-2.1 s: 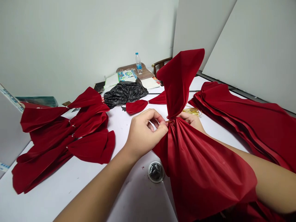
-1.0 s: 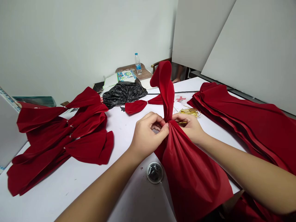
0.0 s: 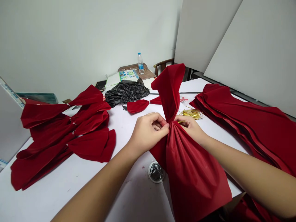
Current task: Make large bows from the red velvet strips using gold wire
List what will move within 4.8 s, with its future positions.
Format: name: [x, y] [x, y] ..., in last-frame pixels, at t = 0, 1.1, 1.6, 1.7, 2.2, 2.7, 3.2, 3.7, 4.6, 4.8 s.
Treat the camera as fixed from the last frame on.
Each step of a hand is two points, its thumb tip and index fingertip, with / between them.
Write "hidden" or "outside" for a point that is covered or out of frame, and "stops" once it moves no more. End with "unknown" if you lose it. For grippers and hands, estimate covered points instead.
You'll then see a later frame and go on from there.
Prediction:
large red velvet bow: [180, 141] [183, 140] [182, 140] [182, 141] [179, 150] [182, 140] [182, 140] stops
gold wire tie: [170, 124] [172, 124] [167, 129] [167, 135] [163, 147] [169, 128] [167, 128] [168, 125] [168, 125] [168, 123]
left hand: [168, 127]/[166, 128] [169, 123]/[168, 125] [165, 119]/[166, 121] [168, 124]/[170, 122] [164, 132]/[166, 133] [166, 125]/[165, 125] [166, 125]/[165, 125] [167, 125]/[166, 125] [165, 126]/[167, 127] [162, 124]/[164, 124]
right hand: [169, 128]/[171, 128] [171, 127]/[168, 122] [171, 129]/[169, 120] [169, 134]/[168, 118] [167, 147]/[163, 115] [169, 132]/[170, 121] [170, 126]/[172, 121] [170, 129]/[170, 121] [170, 132]/[171, 126] [169, 130]/[171, 124]

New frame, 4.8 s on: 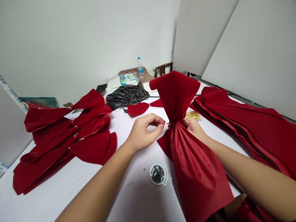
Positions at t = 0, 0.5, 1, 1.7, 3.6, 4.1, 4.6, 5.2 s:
large red velvet bow: [184, 139] [181, 140] [180, 140] [179, 141] [181, 142] [182, 142] [180, 145] [181, 143]
gold wire tie: [168, 125] [169, 127] [169, 127] [168, 128] [169, 129] [169, 130] [167, 132] [169, 129]
left hand: [163, 126]/[165, 126] [168, 128]/[169, 128] [165, 128]/[170, 128] [163, 125]/[166, 128] [164, 128]/[171, 129] [164, 131]/[169, 131] [163, 132]/[165, 134] [168, 129]/[167, 131]

